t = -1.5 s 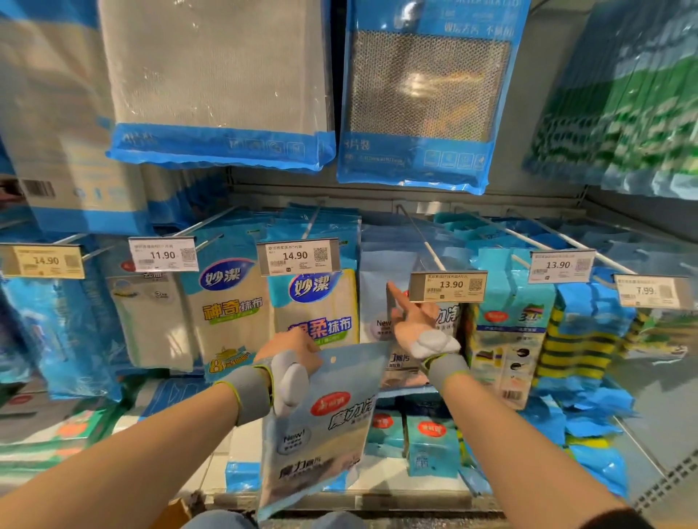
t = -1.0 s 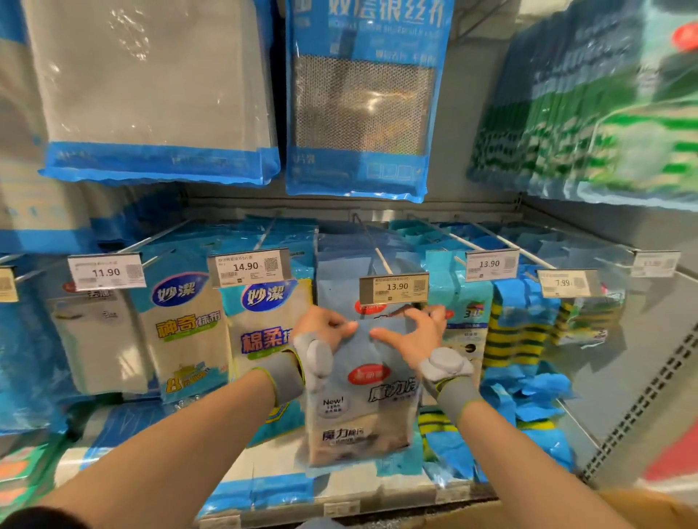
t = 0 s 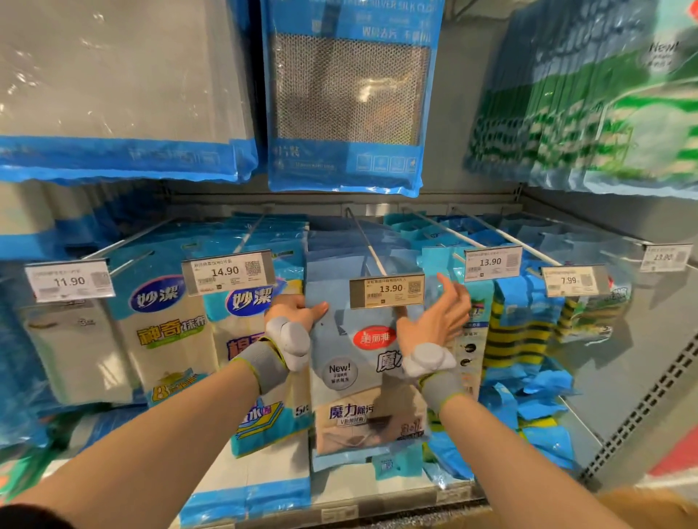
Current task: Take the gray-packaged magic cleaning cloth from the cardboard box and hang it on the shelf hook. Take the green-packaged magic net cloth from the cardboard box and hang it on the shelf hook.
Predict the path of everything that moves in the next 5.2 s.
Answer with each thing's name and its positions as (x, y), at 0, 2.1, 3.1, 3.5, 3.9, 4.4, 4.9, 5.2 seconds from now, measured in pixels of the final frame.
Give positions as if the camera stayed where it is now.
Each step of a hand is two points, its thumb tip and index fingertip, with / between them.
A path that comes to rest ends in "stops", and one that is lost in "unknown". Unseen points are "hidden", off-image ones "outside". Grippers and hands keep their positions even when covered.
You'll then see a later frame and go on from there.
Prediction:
gray-packaged magic cleaning cloth: (365, 371) (347, 337) (347, 337) (347, 337) (347, 337) (347, 337) (347, 337) hidden
green-packaged magic net cloth: hidden outside outside outside outside (520, 523) (460, 373) (469, 265)
green-packaged magic net cloth: hidden hidden outside outside outside outside (639, 355) (633, 206)
left hand: (327, 300)/(317, 305) outside outside/(508, 527) (512, 528)/(494, 510) outside/(502, 510) (557, 427)/(511, 412) (490, 212)/(464, 215) (495, 63)/(465, 80)
right hand: (400, 319)/(431, 283) outside outside outside outside (681, 495)/(669, 486) (633, 218)/(664, 240) outside

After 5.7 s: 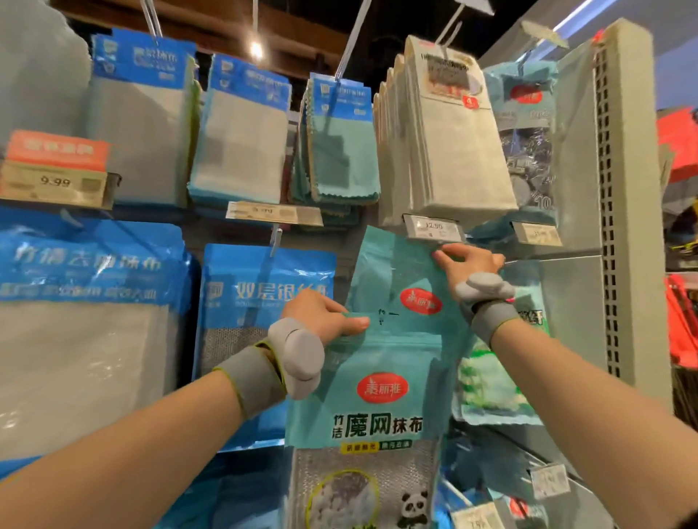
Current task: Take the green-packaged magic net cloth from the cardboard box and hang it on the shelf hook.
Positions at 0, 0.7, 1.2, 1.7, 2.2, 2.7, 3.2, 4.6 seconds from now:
green-packaged magic net cloth: (371, 436) (373, 421) (371, 424) (363, 422) (414, 349) (415, 351) (413, 340) (370, 325)
green-packaged magic net cloth: (409, 305) (410, 293) (404, 304) (373, 299) hidden hidden hidden hidden
left hand: (370, 320)/(356, 322) (367, 316)/(356, 320) (367, 322)/(355, 327) (357, 321)/(342, 327) (379, 266)/(358, 239) (382, 295)/(379, 251) (380, 290)/(379, 241) (346, 319)/(350, 313)
right hand: (437, 250)/(439, 246) (426, 244)/(441, 240) (416, 258)/(447, 241) (383, 289)/(383, 316) (427, 255)/(441, 256) (424, 257)/(441, 271) (431, 238)/(439, 230) (369, 363)/(373, 353)

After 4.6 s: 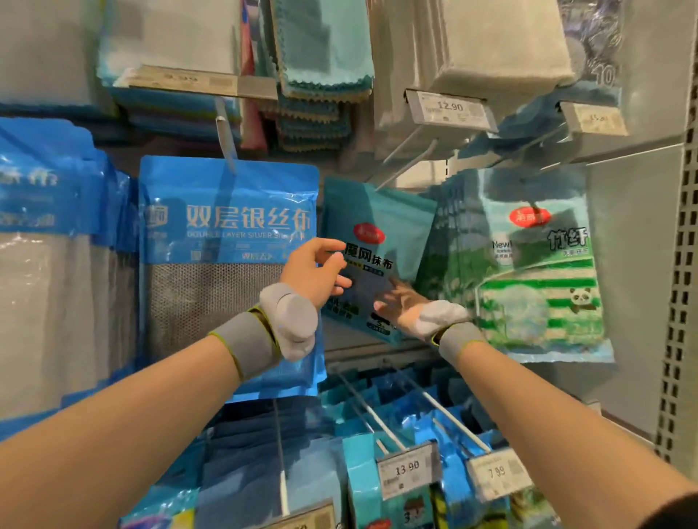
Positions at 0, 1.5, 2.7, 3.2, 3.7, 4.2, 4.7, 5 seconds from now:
green-packaged magic net cloth: (371, 262) hidden hidden hidden hidden (379, 284) stops
green-packaged magic net cloth: hidden hidden outside outside outside outside outside (543, 373)
left hand: (336, 252)/(342, 246) outside outside outside outside outside (436, 468)/(463, 466) (409, 362)/(415, 352)
right hand: (372, 306)/(377, 294) outside outside outside outside outside (569, 396)/(580, 382) (518, 258)/(510, 252)

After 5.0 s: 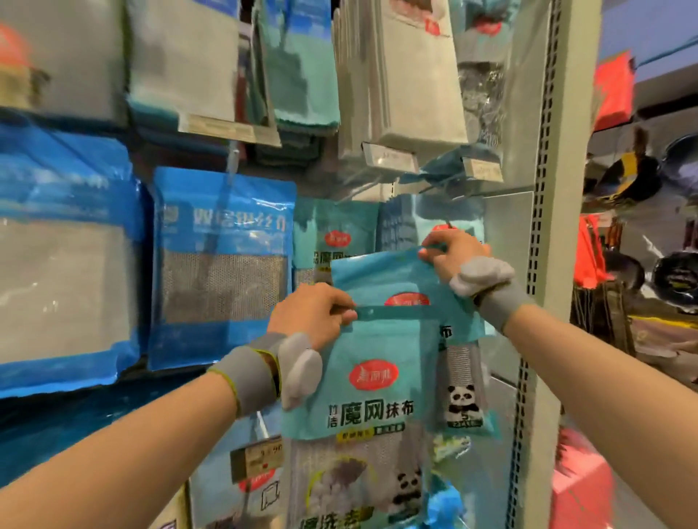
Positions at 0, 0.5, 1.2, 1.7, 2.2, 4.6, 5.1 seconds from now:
green-packaged magic net cloth: (365, 425) (342, 336) (331, 325) (322, 329) (365, 300) hidden hidden
green-packaged magic net cloth: (442, 333) (370, 237) (368, 229) (357, 223) hidden hidden hidden
left hand: (356, 312)/(360, 309) (323, 249)/(326, 246) (310, 238)/(312, 237) (296, 243)/(298, 245) (351, 206)/(347, 208) outside outside
right hand: (425, 254)/(421, 250) (372, 191)/(388, 205) (373, 184)/(412, 177) (359, 217)/(365, 211) (370, 210)/(379, 204) outside outside

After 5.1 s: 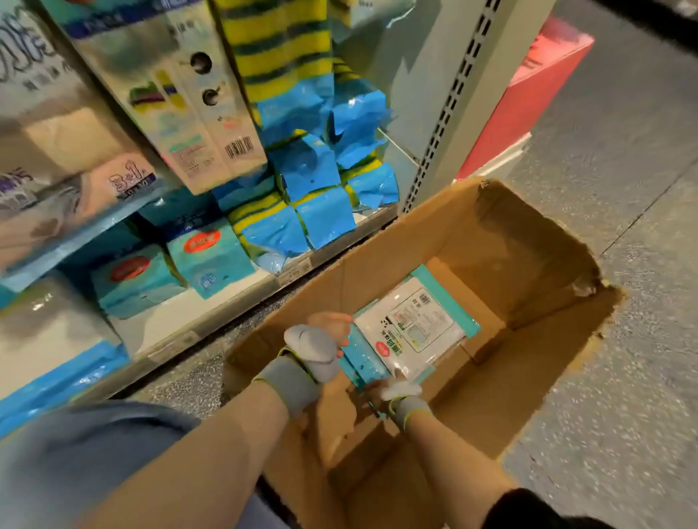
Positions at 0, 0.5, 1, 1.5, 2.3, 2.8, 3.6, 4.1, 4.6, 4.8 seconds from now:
green-packaged magic net cloth: (412, 325) (358, 352) (346, 404) (333, 354) (337, 332) (292, 297) hidden hidden hidden hidden
green-packaged magic net cloth: hidden (397, 331) (397, 331) (397, 331) (406, 344) (413, 403) hidden hidden hidden hidden
left hand: (344, 330)/(351, 324) (350, 318)/(355, 314) (374, 345)/(354, 347) (326, 325)/(304, 323) (338, 294)/(327, 292) (316, 170)/(297, 163) unknown
right hand: (364, 389)/(378, 377) (381, 375)/(378, 378) (384, 330)/(393, 344) (369, 392)/(382, 384) (392, 389)/(395, 380) (416, 297)/(421, 284) unknown

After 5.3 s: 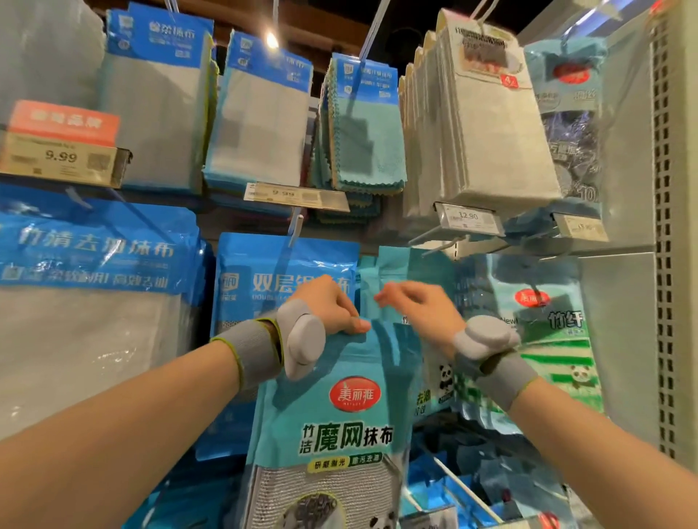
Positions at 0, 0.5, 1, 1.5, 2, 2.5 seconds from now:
green-packaged magic net cloth: (336, 442) (441, 392) (431, 337) (449, 341) (416, 335) (412, 328)
left hand: (373, 322)/(365, 325) (391, 259)/(376, 255) (350, 297)/(347, 304) (334, 303)/(329, 309) (348, 326)/(347, 335) (302, 387)/(303, 399)
right hand: (381, 288)/(376, 304) (432, 265)/(441, 278) (482, 241)/(484, 237) (469, 241)/(482, 240) (395, 328)/(404, 297) (389, 344)/(387, 336)

